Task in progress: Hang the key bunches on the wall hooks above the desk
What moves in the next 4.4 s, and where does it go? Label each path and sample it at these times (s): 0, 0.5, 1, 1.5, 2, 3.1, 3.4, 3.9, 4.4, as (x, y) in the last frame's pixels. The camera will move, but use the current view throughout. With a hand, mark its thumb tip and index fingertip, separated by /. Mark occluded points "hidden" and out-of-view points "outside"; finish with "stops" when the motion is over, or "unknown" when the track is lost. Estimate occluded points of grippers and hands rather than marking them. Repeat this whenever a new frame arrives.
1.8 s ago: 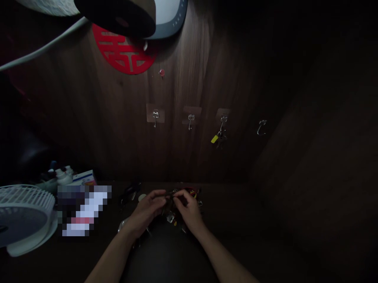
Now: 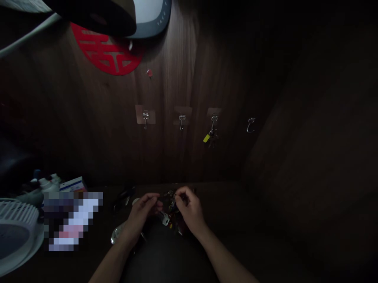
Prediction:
small bunch of dull metal keys: (170, 200) (192, 186) (217, 143) (210, 140) stops
silver keychain with mouse-shaped tag: (119, 232) (119, 232) (119, 232) (119, 232) (119, 232) (127, 223) (134, 218) (142, 217) (133, 205)
left hand: (159, 197)/(160, 196) (166, 210)/(169, 210) (168, 216)/(172, 214) (167, 216)/(172, 215) (166, 216)/(172, 214) (131, 200)/(133, 200) (138, 201)/(142, 202) (148, 224)/(152, 204) (140, 205)/(142, 198)
right hand: (177, 196)/(176, 198) (195, 177)/(194, 179) (222, 133)/(222, 135) (216, 131)/(216, 132) (210, 146)/(218, 137) (173, 208)/(167, 211) (178, 205)/(172, 206) (179, 203)/(175, 205) (165, 219)/(159, 215)

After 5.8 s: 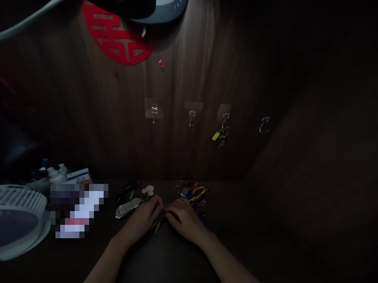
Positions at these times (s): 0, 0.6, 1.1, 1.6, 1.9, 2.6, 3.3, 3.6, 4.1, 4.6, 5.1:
bunch of long steel keys: (159, 221) (171, 213) (172, 207) (167, 209) (170, 207) (206, 185) (229, 136) (225, 138) stops
left hand: (161, 206)/(162, 210) (170, 199)/(170, 202) (171, 204)/(171, 200) (170, 198)/(168, 205) (168, 197)/(170, 200) (167, 196)/(166, 198) (169, 198)/(168, 200) stops
right hand: (167, 214)/(163, 215) (173, 201)/(171, 202) (177, 201)/(173, 194) (175, 205)/(169, 200) (176, 203)/(172, 204) (208, 174)/(206, 176) (231, 123)/(228, 125) (230, 128)/(225, 130) (226, 153)/(224, 145) (198, 185)/(194, 181) (180, 211)/(176, 212)

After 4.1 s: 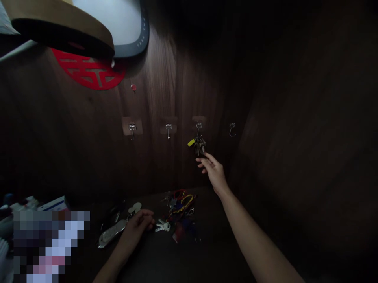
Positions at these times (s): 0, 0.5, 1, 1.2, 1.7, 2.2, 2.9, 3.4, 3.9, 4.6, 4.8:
bunch of bright silver keys: (163, 226) (163, 226) (163, 226) (161, 223) (162, 222) (158, 218) (157, 214) (156, 220) (160, 220) (166, 212) (170, 205)
left hand: (153, 214)/(153, 215) (152, 215)/(152, 215) (152, 215)/(154, 216) (156, 220)/(160, 217) (162, 222)/(162, 217) (160, 219)/(158, 218) (154, 214)/(157, 214) (158, 216)/(160, 217) (161, 221)/(162, 222) (164, 225)/(167, 214) (165, 227)/(168, 224)
right hand: (202, 159)/(201, 152) (182, 194)/(178, 190) (168, 225)/(164, 227) (164, 221)/(162, 224) (162, 214)/(163, 210) (158, 225)/(159, 215) (163, 215)/(163, 207) (166, 216)/(161, 211) (166, 215)/(164, 219) (168, 206)/(169, 210) (172, 198)/(173, 201)

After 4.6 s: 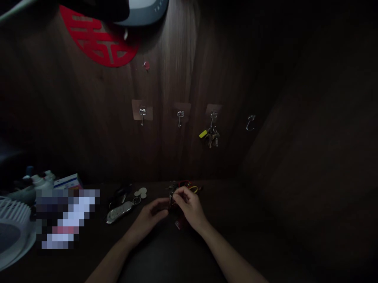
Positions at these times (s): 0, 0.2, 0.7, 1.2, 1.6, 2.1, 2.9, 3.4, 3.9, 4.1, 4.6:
bunch of bright silver keys: (172, 200) (176, 194) (206, 140) (213, 136) stops
silver keychain with mouse-shaped tag: (123, 209) (123, 209) (123, 209) (123, 209) (123, 209) (123, 209) (123, 209) (123, 209) (114, 215) (116, 213) (144, 219)
left hand: (169, 212)/(172, 201) (170, 214)/(172, 211) (172, 215)/(174, 213) (172, 216)/(174, 214) (172, 216)/(174, 213) (170, 214)/(172, 210) (162, 204)/(164, 202) (162, 208)/(166, 206) (141, 202)/(138, 191) (145, 205)/(144, 194) (142, 196)/(144, 192)
right hand: (174, 194)/(174, 198) (179, 187)/(179, 190) (210, 133)/(208, 136) (218, 126)/(218, 130) (216, 128)/(217, 134) (211, 140)/(212, 143) (202, 185)/(197, 182) (193, 198)/(187, 198) stops

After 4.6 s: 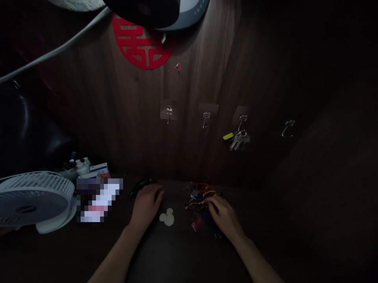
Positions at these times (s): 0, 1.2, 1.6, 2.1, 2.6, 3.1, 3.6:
silver keychain with mouse-shaped tag: (163, 214) (161, 227) stops
black-headed key on a clasp: (143, 190) (143, 190) (158, 199) (157, 197) (166, 201) (165, 204) (170, 205)
black key fob bunch: (139, 186) (155, 183) stops
left hand: (161, 192)/(163, 188) (150, 186)/(155, 184) (153, 195)/(157, 196) (148, 201)/(149, 202) (160, 185)/(164, 188) (167, 194)/(168, 193) (174, 195)/(175, 196)
right hand: (211, 203)/(204, 203) (209, 203)/(203, 203) (209, 202)/(203, 203) (208, 202)/(203, 203) (199, 203)/(194, 203) (167, 197)/(167, 201) (174, 197)/(175, 206)

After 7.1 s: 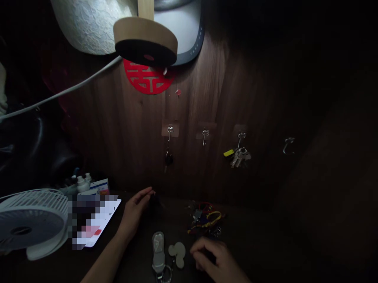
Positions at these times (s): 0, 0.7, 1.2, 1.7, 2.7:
black key fob bunch: (155, 201) (181, 223) (187, 226) (184, 226) (185, 238)
left hand: (150, 194)/(151, 188) (179, 216)/(182, 205) (186, 231)/(188, 217) (183, 226)/(186, 219) (187, 230)/(189, 236)
right hand: (194, 254)/(191, 260) (192, 224)/(191, 216) (198, 219)/(197, 220) (196, 223)/(191, 220) (195, 234)/(192, 241)

